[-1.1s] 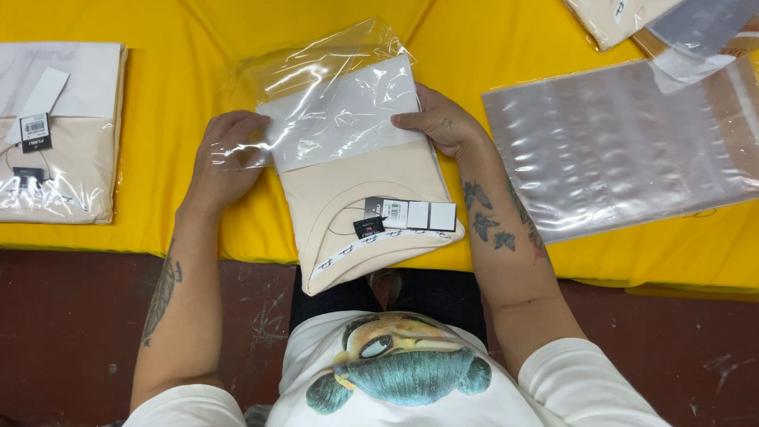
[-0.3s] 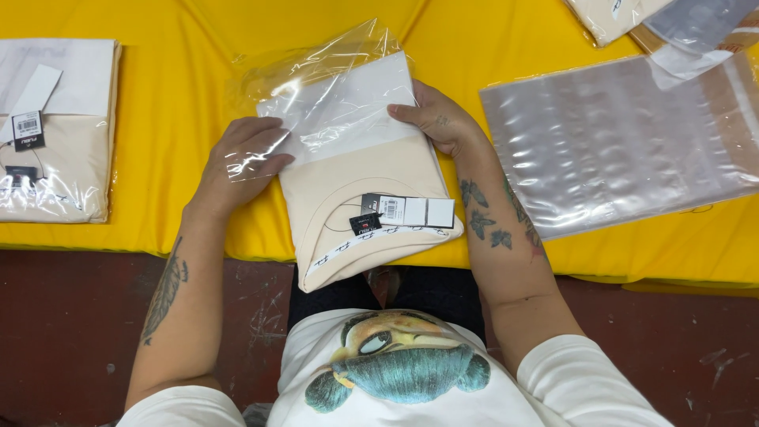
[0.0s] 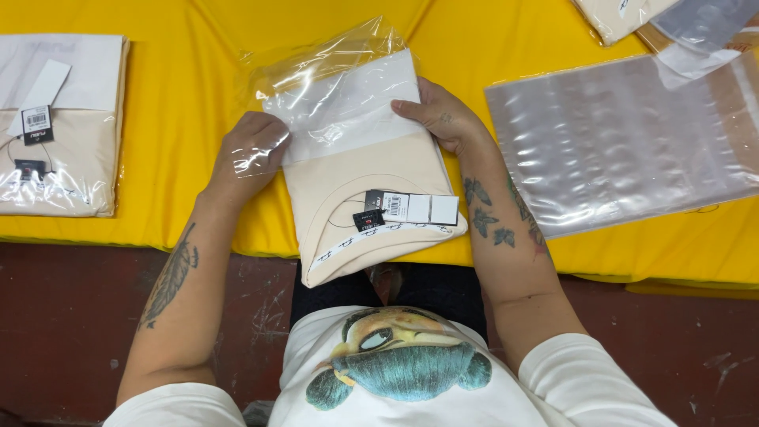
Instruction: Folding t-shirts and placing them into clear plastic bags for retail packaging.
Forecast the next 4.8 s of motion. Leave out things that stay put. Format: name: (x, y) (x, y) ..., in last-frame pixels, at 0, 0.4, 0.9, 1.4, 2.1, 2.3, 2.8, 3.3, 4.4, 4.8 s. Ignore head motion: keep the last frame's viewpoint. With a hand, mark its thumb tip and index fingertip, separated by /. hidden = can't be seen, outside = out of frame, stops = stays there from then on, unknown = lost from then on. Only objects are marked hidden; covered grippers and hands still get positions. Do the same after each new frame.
clear plastic bag: (323, 89) (338, 87) (333, 85) (317, 84) (319, 70) (321, 59) (322, 63) (320, 78) (320, 123) (320, 123)
black and white barcode hang tag: (412, 208) (412, 208) (412, 208) (412, 208) (412, 208) (412, 208) (412, 208) (412, 208) (417, 224) (365, 181)
left hand: (283, 135)/(282, 141) (304, 141)/(306, 126) (274, 105)/(282, 102) (250, 121)/(263, 124) (247, 115)/(244, 92) (248, 119)/(257, 94) (253, 133)/(266, 139) (284, 172)/(293, 174) (387, 212)/(389, 192) (331, 196)/(338, 180)
right hand: (391, 104)/(386, 86) (392, 101)/(386, 90) (388, 110)/(387, 88) (391, 116)/(387, 80) (400, 108)/(398, 71) (400, 107)/(397, 73) (398, 106)/(395, 73) (434, 136)/(448, 83) (439, 215)/(442, 204) (413, 156)/(406, 123)

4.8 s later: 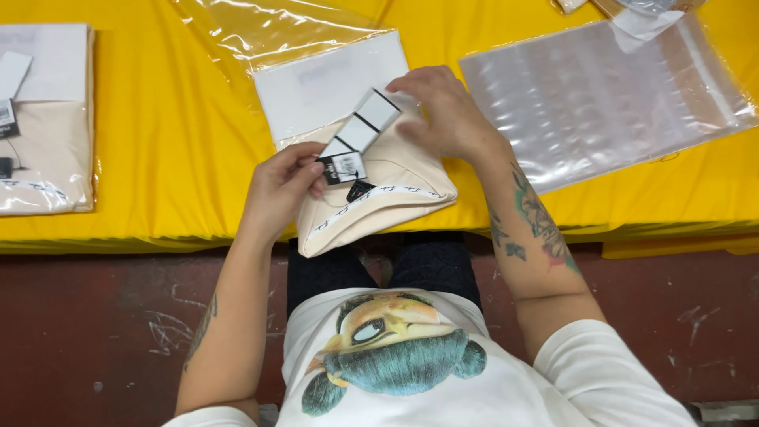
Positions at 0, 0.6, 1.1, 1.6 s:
folded cream t-shirt with white paper: (351, 142) (351, 142) (351, 133) (369, 116)
clear plastic bag: (306, 53) (311, 47) (315, 53) (358, 58)
black and white barcode hang tag: (358, 136) (359, 132) (370, 108) (370, 108)
left hand: (322, 166)/(327, 151) (317, 159)/(331, 151) (371, 219)/(368, 180) (348, 201)/(378, 181)
right hand: (398, 122)/(389, 90) (388, 83)/(391, 79) (390, 113)/(397, 114) (405, 126)/(414, 123)

